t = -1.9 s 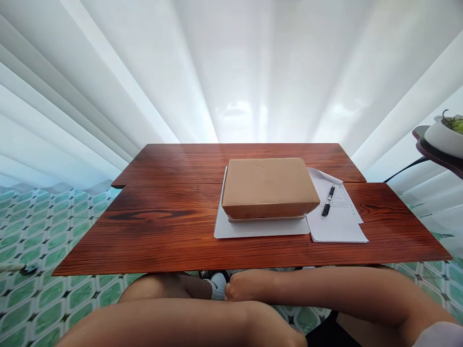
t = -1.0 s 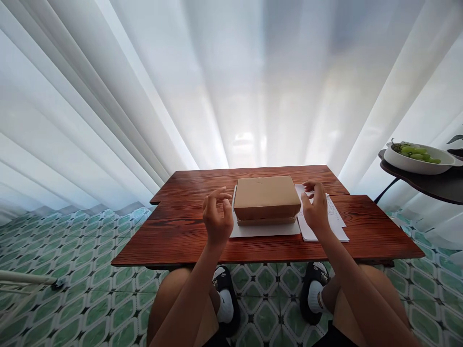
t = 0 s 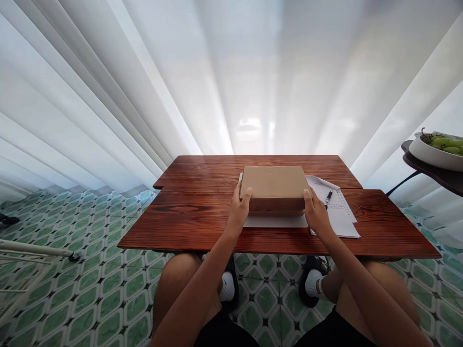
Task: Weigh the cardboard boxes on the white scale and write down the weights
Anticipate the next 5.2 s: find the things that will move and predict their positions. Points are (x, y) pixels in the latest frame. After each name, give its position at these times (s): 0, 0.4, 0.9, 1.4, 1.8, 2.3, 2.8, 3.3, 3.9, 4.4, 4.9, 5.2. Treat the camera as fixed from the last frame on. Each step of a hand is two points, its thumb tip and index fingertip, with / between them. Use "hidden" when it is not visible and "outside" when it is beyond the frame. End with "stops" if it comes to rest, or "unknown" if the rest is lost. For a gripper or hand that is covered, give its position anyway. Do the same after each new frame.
brown cardboard box: (275, 190) (276, 190) (273, 185) (249, 179) (221, 175) (203, 180) (200, 186) (200, 187) (199, 190) (198, 192) stops
left hand: (249, 187)/(244, 179) (248, 188)/(243, 179) (242, 186)/(238, 175) (219, 182)/(216, 171) (187, 181)/(184, 169) (168, 185)/(163, 175) (167, 188)/(160, 179) (168, 189)/(162, 180) (169, 194)/(162, 184) (167, 200)/(152, 182) (157, 195)/(143, 168) (176, 188)/(169, 166)

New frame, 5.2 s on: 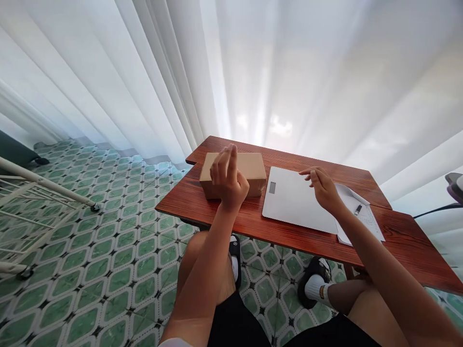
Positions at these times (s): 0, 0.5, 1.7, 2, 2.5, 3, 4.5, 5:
black pen: (358, 209) (358, 209) (351, 218) (354, 204) (386, 217) (378, 220) (375, 218) (376, 217)
left hand: (234, 166)/(233, 143) (306, 212)/(325, 218) (381, 286)/(379, 286) (383, 279)/(382, 279) (381, 270)/(381, 270) (371, 264)/(370, 261) stops
right hand: (311, 170)/(298, 171) (361, 191)/(348, 189) (356, 208)/(351, 211) (359, 210)/(351, 205) (374, 202)/(371, 207) (357, 209)/(359, 218) stops

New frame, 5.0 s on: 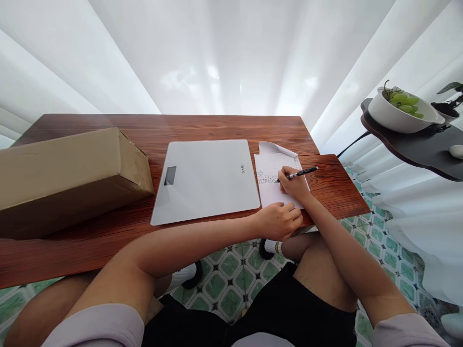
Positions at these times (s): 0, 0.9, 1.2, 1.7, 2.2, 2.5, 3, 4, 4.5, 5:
black pen: (297, 173) (290, 160) (279, 164) (270, 170) stops
left hand: (294, 226)/(293, 223) (294, 225)/(298, 219) (294, 225)/(296, 219) (295, 226)/(299, 222) (247, 211)/(257, 202) (137, 183)/(155, 157) outside outside outside outside
right hand: (278, 172)/(284, 181) (298, 159)/(299, 154) (291, 166)/(288, 159) (288, 155)/(285, 161) (281, 159)/(278, 165) (275, 161)/(273, 166) (275, 165)/(273, 169) (176, 154)/(181, 163) (109, 165)/(129, 154) (104, 171)/(124, 174)

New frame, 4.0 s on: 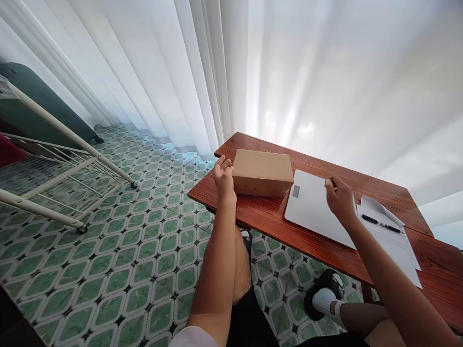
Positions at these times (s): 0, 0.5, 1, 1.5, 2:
right hand: (329, 182)/(325, 188) (293, 173)/(291, 170) (289, 176)/(284, 179) stops

